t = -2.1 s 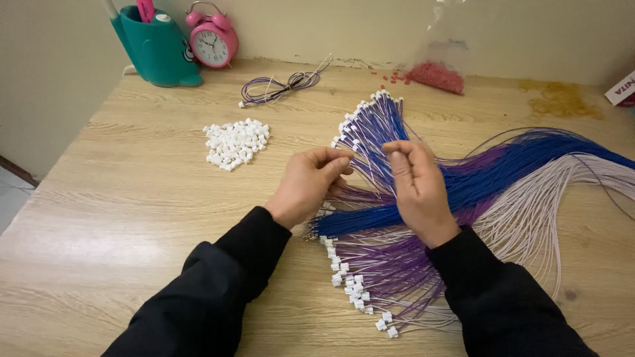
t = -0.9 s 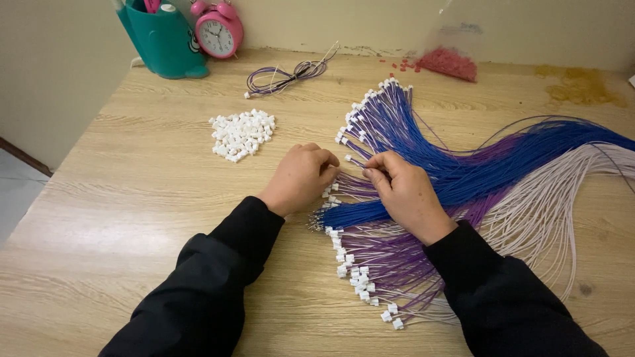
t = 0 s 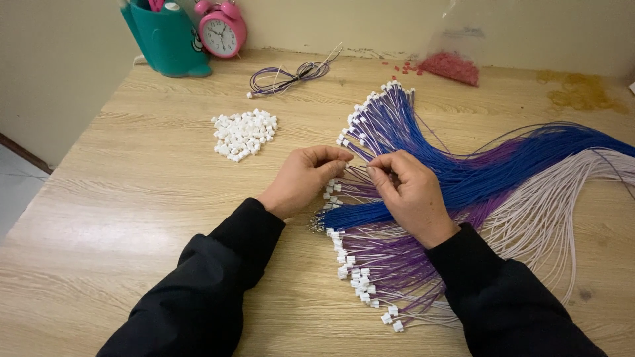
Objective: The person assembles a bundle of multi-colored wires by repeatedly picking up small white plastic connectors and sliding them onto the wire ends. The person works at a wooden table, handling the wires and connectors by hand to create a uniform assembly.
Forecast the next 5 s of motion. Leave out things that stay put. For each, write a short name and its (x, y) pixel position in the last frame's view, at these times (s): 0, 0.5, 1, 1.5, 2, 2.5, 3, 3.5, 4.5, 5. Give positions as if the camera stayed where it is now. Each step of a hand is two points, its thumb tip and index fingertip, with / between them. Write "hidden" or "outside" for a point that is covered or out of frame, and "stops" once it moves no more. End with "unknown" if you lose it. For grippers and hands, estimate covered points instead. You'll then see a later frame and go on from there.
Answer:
thin wire set with white connector: (359, 167) (359, 170) (361, 169) (362, 169) (361, 171) (363, 170) (359, 172) (368, 161) (387, 128) hidden
left hand: (343, 166)/(351, 156) (346, 163)/(351, 160) (347, 162)/(352, 161) (347, 160)/(350, 159) (350, 162)/(353, 159) (352, 163)/(355, 161) (353, 163)/(358, 163) (341, 166)/(352, 158) (348, 185)/(353, 182) (332, 170)/(344, 164)
right hand: (372, 166)/(371, 169) (370, 170)/(369, 174) (371, 168)/(371, 174) (373, 168)/(372, 174) (372, 170)/(371, 178) (369, 172)/(370, 179) (366, 172)/(366, 176) (380, 169)/(377, 164) (389, 135)/(395, 133) (365, 196)/(361, 192)

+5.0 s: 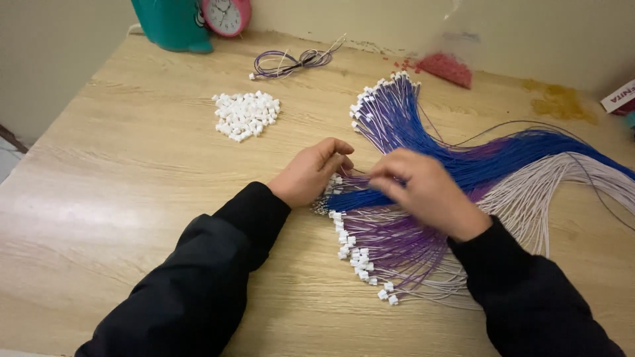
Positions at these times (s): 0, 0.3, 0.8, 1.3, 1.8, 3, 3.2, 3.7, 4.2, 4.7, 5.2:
thin wire set with white connector: hidden (352, 168) (348, 166) (354, 156) (353, 158) (351, 156) (354, 155) (363, 145) (356, 144) hidden hidden
left hand: (338, 158)/(350, 152) (338, 153)/(347, 147) (344, 154)/(351, 149) (341, 151)/(350, 145) (342, 151)/(349, 146) (347, 152)/(352, 145) (346, 149)/(351, 143) (341, 150)/(350, 138) (330, 153)/(347, 138) (335, 137)/(351, 137) (346, 149)/(349, 150)
right hand: (373, 184)/(369, 179) (351, 190)/(351, 187) (355, 179)/(356, 179) (366, 157)/(364, 155) (362, 159)/(364, 158) (357, 159)/(357, 157) (357, 155)/(357, 147) (366, 156)/(374, 152) (355, 173)/(355, 168) (360, 165)/(361, 167) (357, 167)/(356, 164)

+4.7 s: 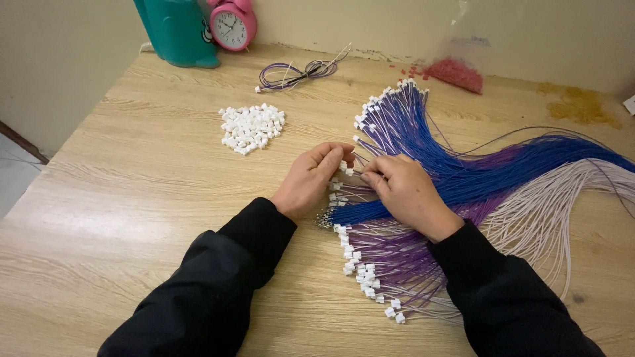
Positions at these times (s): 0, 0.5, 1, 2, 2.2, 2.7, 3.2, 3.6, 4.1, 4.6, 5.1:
single blue wire: hidden hidden hidden (358, 204) (365, 178) (368, 166) (365, 166) (366, 166) stops
left hand: (338, 149)/(355, 148) (351, 161)/(353, 161) (346, 164)/(353, 162) (353, 167)/(359, 158) (350, 165)/(361, 158) (353, 169)/(358, 159) (354, 167)/(358, 162) (356, 169)/(359, 163) (353, 171)/(359, 160) stops
right hand: (365, 176)/(366, 179) (361, 179)/(361, 176) (368, 168)/(367, 168) (357, 202)/(362, 204) (372, 179)/(370, 184) (380, 171)/(375, 174) (371, 169)/(366, 170) (369, 171)/(369, 169) (371, 172)/(374, 172) stops

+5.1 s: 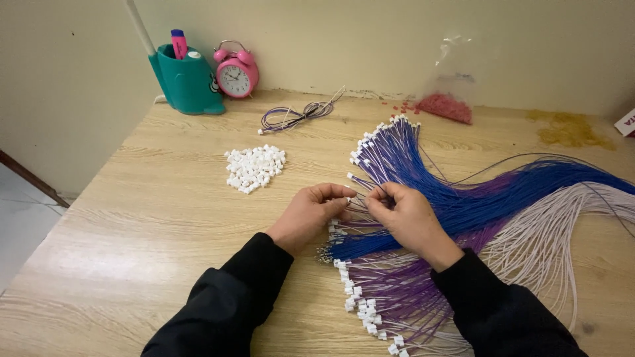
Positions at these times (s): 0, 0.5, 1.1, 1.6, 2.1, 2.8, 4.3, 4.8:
single blue wire: (363, 199) (362, 199) (361, 201) (365, 186) hidden hidden hidden hidden
right hand: (367, 204)/(370, 206) (365, 205)/(367, 206) (361, 207)/(366, 208) (369, 189)/(365, 191) (357, 203)/(355, 205) (361, 202)/(359, 196) (363, 204)/(360, 201) (360, 204)/(361, 202)

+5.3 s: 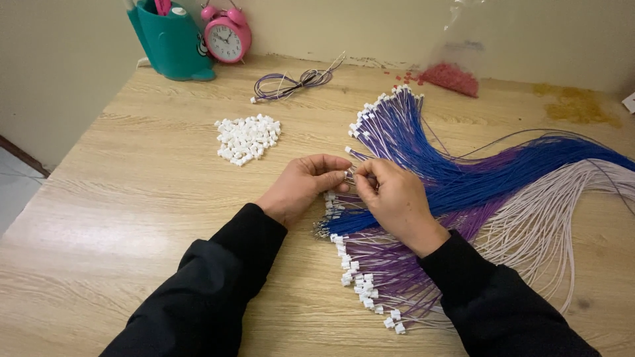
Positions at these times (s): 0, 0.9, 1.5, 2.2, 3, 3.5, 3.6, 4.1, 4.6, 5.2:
single blue wire: hidden hidden (342, 211) (352, 179) (354, 175) (353, 176) (353, 175) (352, 174) (354, 177) hidden
right hand: (354, 178)/(358, 178) (360, 187)/(354, 181) (344, 210)/(344, 207) (358, 182)/(353, 181) (354, 177)/(356, 177) (358, 177)/(357, 177) (358, 176)/(358, 177) (355, 177)/(356, 180) (358, 178)/(353, 175) (346, 212)/(345, 210)

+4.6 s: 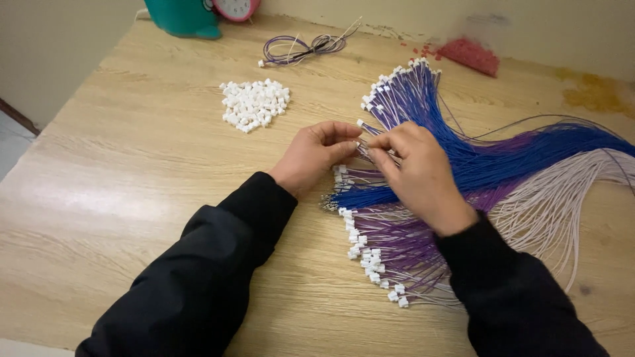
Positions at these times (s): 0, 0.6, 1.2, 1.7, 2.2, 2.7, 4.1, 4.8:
thin wire set with white connector: (364, 150) (363, 146) (367, 147) (369, 147) (365, 148) (364, 148) (367, 139) (381, 135)
single blue wire: hidden (352, 187) (373, 154) (373, 149) (369, 151) (368, 151) hidden hidden
left hand: (356, 145)/(358, 131) (355, 141)/(350, 134) (359, 142)/(360, 134) (362, 140)/(363, 134) (352, 141)/(362, 136) (357, 148)/(360, 143) (355, 178)/(353, 168) (342, 163)/(345, 158)
right hand: (374, 150)/(369, 147) (358, 186)/(357, 185) (378, 157)/(373, 158) (376, 149)/(373, 153) (372, 153)/(372, 155) (370, 157)/(371, 156) (369, 153)/(370, 151) (400, 136)/(398, 136)

